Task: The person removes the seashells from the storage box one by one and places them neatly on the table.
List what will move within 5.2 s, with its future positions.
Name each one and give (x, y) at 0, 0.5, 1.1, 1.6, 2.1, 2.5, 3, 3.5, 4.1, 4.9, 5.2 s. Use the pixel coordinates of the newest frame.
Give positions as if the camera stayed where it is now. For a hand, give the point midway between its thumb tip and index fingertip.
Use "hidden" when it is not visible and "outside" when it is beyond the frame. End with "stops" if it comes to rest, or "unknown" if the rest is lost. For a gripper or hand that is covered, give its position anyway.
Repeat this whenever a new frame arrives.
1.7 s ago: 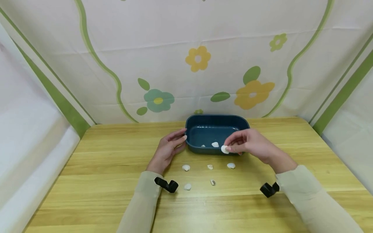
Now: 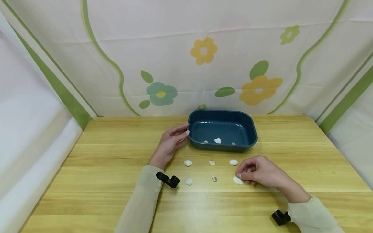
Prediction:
white fan-shaped seashell: (217, 140) (217, 140) (217, 140) (217, 140) (217, 140) (217, 140) (217, 141) (218, 140) (218, 139) (217, 131) (213, 128)
right hand: (238, 177) (239, 174) (254, 162) (238, 141) (223, 134) (217, 138) (217, 140) (218, 141) (218, 141) (216, 133) (213, 130)

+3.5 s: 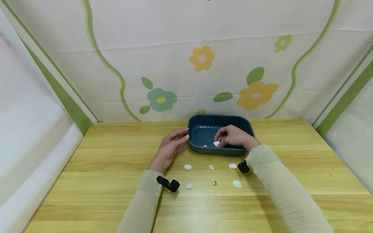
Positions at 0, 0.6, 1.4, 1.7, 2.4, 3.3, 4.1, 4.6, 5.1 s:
white fan-shaped seashell: (217, 144) (217, 142) (216, 134) (212, 132) (210, 139) (202, 163) (190, 207) stops
right hand: (217, 145) (217, 144) (215, 136) (212, 133) (210, 140) (202, 166) (189, 210) stops

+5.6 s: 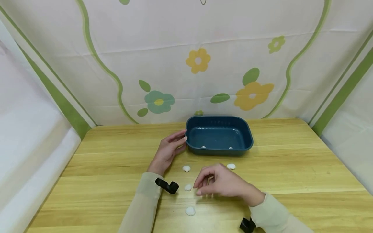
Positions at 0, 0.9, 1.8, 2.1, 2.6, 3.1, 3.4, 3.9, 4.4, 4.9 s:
right hand: (196, 193) (226, 157) (213, 144) (213, 147) (211, 148) (206, 145) (206, 146) (203, 147) (202, 148) (198, 148)

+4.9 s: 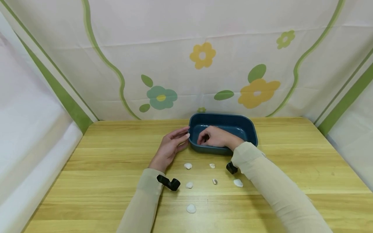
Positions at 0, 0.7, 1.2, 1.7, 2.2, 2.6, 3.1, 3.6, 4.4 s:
small grayish seashell: (200, 144) (196, 139) (200, 138) (202, 146) (212, 189) (217, 203) stops
right hand: (200, 146) (196, 139) (200, 139) (203, 147) (213, 191) (217, 206) (217, 206) (219, 199) (227, 143)

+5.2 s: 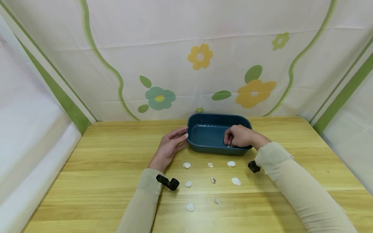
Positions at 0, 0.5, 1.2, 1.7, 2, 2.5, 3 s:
tiny white seashell: (228, 146) (222, 146) (221, 146) (219, 146) (215, 139) (219, 126) (222, 138)
right hand: (231, 144) (224, 146) (221, 146) (221, 146) (217, 141) (220, 128) (224, 140)

